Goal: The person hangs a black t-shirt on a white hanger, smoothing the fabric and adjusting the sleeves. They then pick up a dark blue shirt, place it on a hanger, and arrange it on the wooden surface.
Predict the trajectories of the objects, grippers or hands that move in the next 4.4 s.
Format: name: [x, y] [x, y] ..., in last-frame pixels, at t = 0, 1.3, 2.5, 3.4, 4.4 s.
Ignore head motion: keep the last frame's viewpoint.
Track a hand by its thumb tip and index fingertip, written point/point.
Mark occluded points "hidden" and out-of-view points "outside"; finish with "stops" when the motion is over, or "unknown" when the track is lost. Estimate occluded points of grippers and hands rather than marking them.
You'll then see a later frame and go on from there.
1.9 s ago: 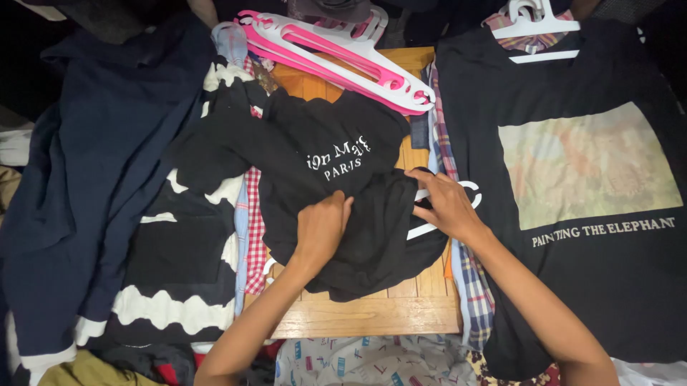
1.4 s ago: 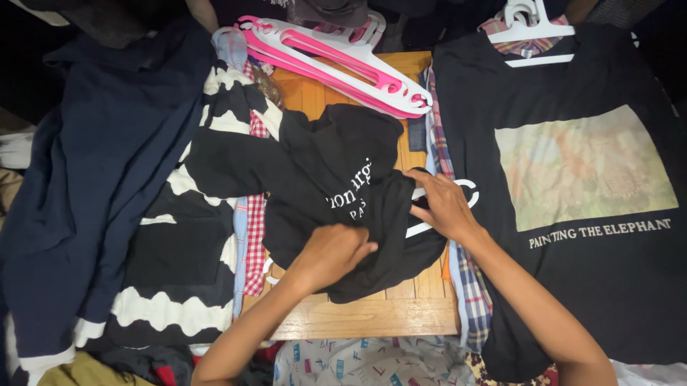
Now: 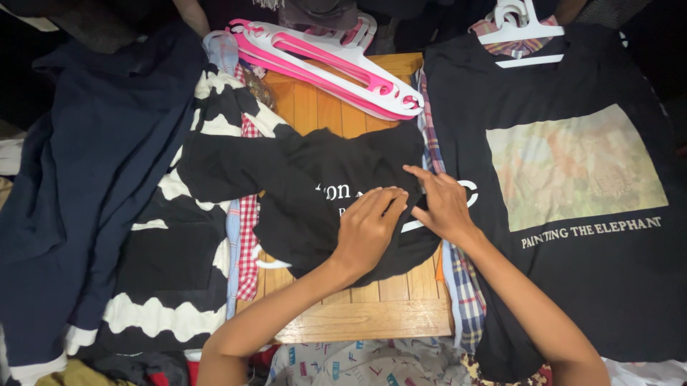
black Maison Margiela t-shirt: [333, 198] [353, 194] [355, 192] [353, 173] [345, 169]
white plastic hanger: [406, 220] [372, 189] [379, 183] [384, 179] [388, 173]
left hand: [406, 205]/[406, 195] [352, 166]/[342, 169] [267, 143]/[250, 127] [272, 180]/[278, 182] [240, 179]/[244, 192]
right hand: [407, 201]/[409, 169] [419, 191]/[420, 167] [426, 181]/[427, 166] [430, 183]/[430, 162] [436, 177]/[439, 155]

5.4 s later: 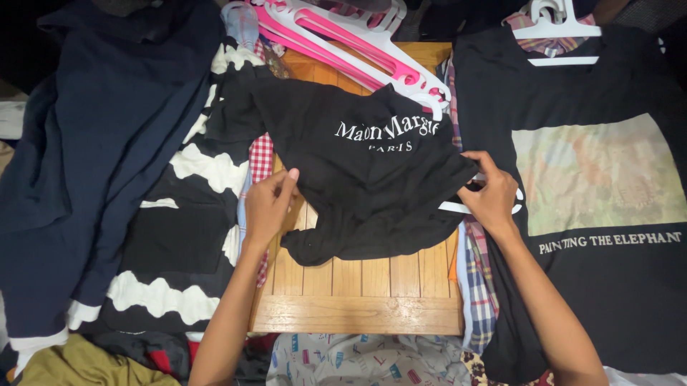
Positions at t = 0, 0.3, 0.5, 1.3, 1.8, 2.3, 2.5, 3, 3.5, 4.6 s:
black Maison Margiela t-shirt: [365, 166] [365, 166] [365, 166] [364, 168] [373, 178] [374, 182] [376, 181] [378, 183] [377, 193] [387, 183]
white plastic hanger: [410, 169] [410, 169] [410, 170] [409, 169] [412, 170] [409, 174] [407, 173] [406, 175] [406, 174] [428, 147]
left hand: [297, 173]/[298, 196] [299, 176]/[296, 195] [298, 177]/[297, 196] [315, 194]/[309, 207] [332, 247]/[334, 251] [346, 202]/[347, 199] [377, 220]/[372, 183] [368, 205]/[373, 201] [378, 228]/[385, 228] [297, 161]/[274, 152]
right hand: [456, 180]/[463, 158] [455, 179]/[461, 158] [454, 179]/[461, 157] [455, 177]/[460, 157] [458, 178]/[463, 156] [450, 179]/[459, 160] [449, 180]/[457, 162] [446, 181]/[455, 163] [446, 181]/[456, 164] [472, 165]/[490, 157]

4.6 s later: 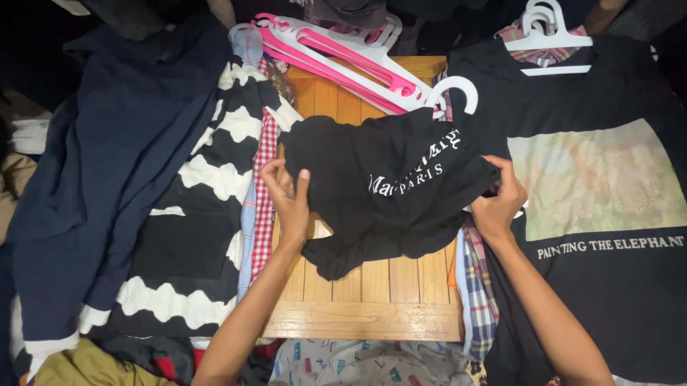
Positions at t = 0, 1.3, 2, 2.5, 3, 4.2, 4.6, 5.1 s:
black Maison Margiela t-shirt: [384, 191] [375, 195] [377, 202] [381, 206] [381, 208] [382, 214] [385, 210] [387, 198]
white plastic hanger: [424, 155] [404, 169] [398, 164] [395, 166] [393, 170] [379, 183] [369, 181] [338, 170]
left hand: [297, 170]/[275, 162] [351, 204]/[350, 203] [363, 218]/[365, 215] [326, 188]/[329, 186] [270, 163]/[272, 159] [339, 195]/[331, 185] [322, 189]/[321, 178] [298, 180]/[300, 168]
right hand: [467, 172]/[484, 164] [448, 184]/[464, 170] [454, 180]/[465, 166] [452, 178]/[469, 167] [453, 179]/[473, 167] [439, 188]/[456, 174] [480, 170]/[473, 169] [520, 165]/[537, 162]

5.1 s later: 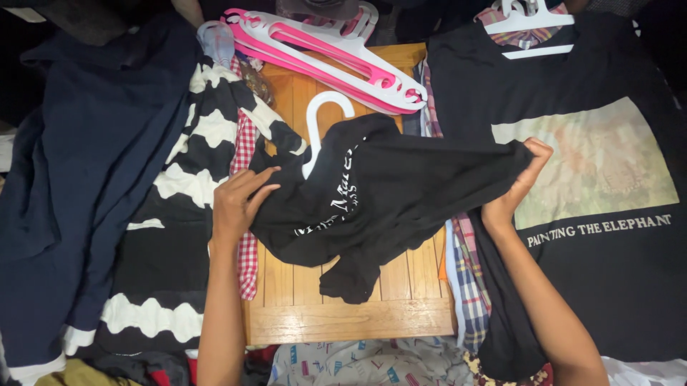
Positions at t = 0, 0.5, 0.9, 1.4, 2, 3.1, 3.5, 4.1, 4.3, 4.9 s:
black Maison Margiela t-shirt: [370, 198] [375, 194] [364, 192] [361, 195] [371, 194] [357, 201] [355, 205] [380, 216] [380, 216] [376, 224]
white plastic hanger: [320, 172] [308, 168] [305, 161] [306, 173] [299, 167] [298, 139] [307, 134] [364, 199] [364, 198] [342, 178]
left hand: [278, 185]/[280, 172] [265, 179]/[266, 166] [264, 175]/[262, 161] [272, 188]/[268, 175] [259, 182]/[255, 170] [242, 170]/[234, 163] [245, 171]/[232, 168] [273, 193]/[275, 205] [272, 195]/[274, 205] [276, 195]/[269, 186]
right hand: [503, 157]/[522, 152] [539, 146]/[545, 144] [457, 201]/[441, 144] [447, 167]/[445, 156] [521, 152]/[513, 155] [441, 209]/[438, 219] [435, 247]/[439, 257] [459, 169]/[435, 191] [455, 169]/[438, 199] [465, 179]/[432, 193]

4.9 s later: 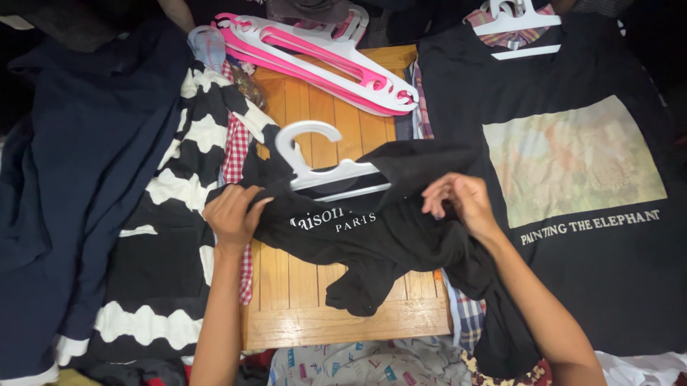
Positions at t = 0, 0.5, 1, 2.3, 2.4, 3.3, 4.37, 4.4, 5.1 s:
black Maison Margiela t-shirt: [370, 223] [373, 224] [373, 227] [375, 230] [375, 230] [373, 227] [368, 184] [368, 178] [310, 170]
white plastic hanger: [335, 178] [321, 181] [324, 183] [370, 182] [376, 185] [385, 176] [287, 109] [270, 102] [214, 90]
left hand: [269, 197]/[262, 188] [260, 199]/[249, 192] [246, 205]/[234, 197] [292, 203]/[283, 197] [298, 205]/[291, 199] [280, 197]/[281, 180] [230, 180]/[221, 176] [222, 178]/[211, 175] [199, 172]/[194, 178]
right hand: [457, 176]/[425, 191] [446, 169]/[453, 131] [459, 207]/[468, 177] [441, 170]/[438, 152] [431, 177]/[430, 158] [440, 170]/[442, 166] [460, 163]/[478, 145] [460, 163]/[478, 144] [415, 208]/[417, 214]

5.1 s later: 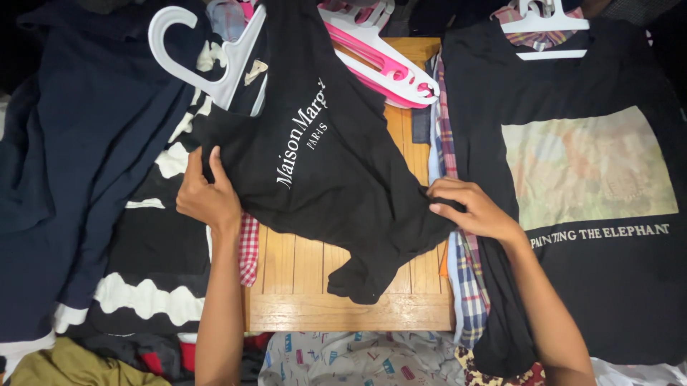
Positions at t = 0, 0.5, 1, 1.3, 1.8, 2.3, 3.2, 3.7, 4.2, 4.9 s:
black Maison Margiela t-shirt: [327, 155] [373, 146] [365, 152] [364, 152] [361, 154] [344, 158] [337, 159] [323, 146] [319, 143] [396, 203]
white plastic hanger: [236, 64] [239, 64] [242, 64] [246, 64] [237, 71] [234, 73] [229, 75] [217, 71] [191, 70] [335, 220]
left hand: [215, 149]/[208, 154] [216, 148]/[209, 154] [214, 147]/[205, 150] [216, 148]/[207, 150] [212, 148]/[204, 157] [212, 150]/[204, 157] [206, 151]/[198, 159] [196, 152]/[187, 160] [175, 170]/[163, 177] [222, 226]/[222, 221]
right hand: [429, 204]/[431, 209] [565, 151]/[532, 133] [568, 157]/[581, 157] [524, 142]/[561, 139] [505, 166]/[520, 116] [468, 226]/[476, 244] [464, 244]/[461, 205] [467, 192]/[455, 171] [480, 169]/[477, 171] [462, 203]/[465, 189]

